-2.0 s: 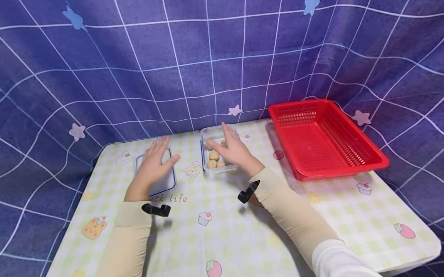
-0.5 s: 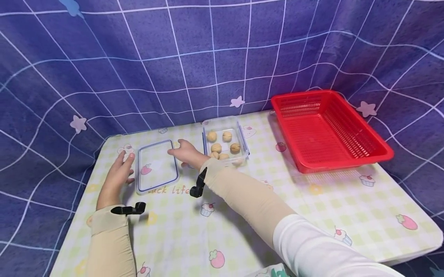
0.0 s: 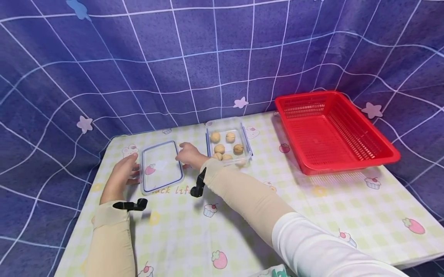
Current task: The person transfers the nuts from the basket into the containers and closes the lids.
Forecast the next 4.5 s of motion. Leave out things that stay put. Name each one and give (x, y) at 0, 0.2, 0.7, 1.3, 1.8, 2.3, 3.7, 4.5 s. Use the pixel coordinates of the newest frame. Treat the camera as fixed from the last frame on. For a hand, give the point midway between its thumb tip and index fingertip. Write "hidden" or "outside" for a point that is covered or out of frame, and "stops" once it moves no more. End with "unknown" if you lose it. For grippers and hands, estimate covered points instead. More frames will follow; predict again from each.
clear plastic lid with blue rim: (162, 166) (161, 166) (162, 163) (164, 150) (175, 141) (192, 134) (211, 127) (212, 120)
left hand: (130, 154) (129, 154) (133, 157) (134, 150) (145, 140) (162, 134) (183, 124) (186, 116)
right hand: (173, 151) (175, 151) (175, 149) (179, 136) (191, 126) (208, 120) (229, 114) (236, 109)

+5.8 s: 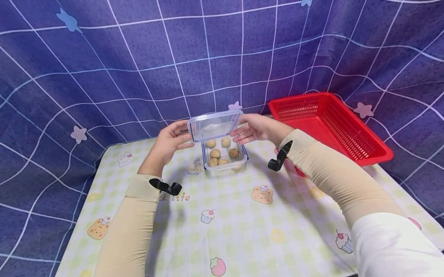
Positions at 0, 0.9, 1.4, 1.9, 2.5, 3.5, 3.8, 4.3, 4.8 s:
clear plastic lid with blue rim: (215, 125) (219, 131) (220, 143) stops
left hand: (187, 130) (188, 133) (198, 129) (198, 130) (200, 133) (203, 133) (202, 133) (197, 136) (194, 141)
right hand: (229, 123) (230, 122) (231, 117) (230, 116) (228, 118) (230, 121) (230, 121) (233, 122) (241, 130)

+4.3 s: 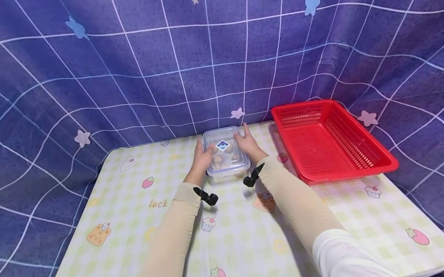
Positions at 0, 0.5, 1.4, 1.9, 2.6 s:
right hand: (236, 127) (243, 136) (243, 134) (238, 135) (231, 136)

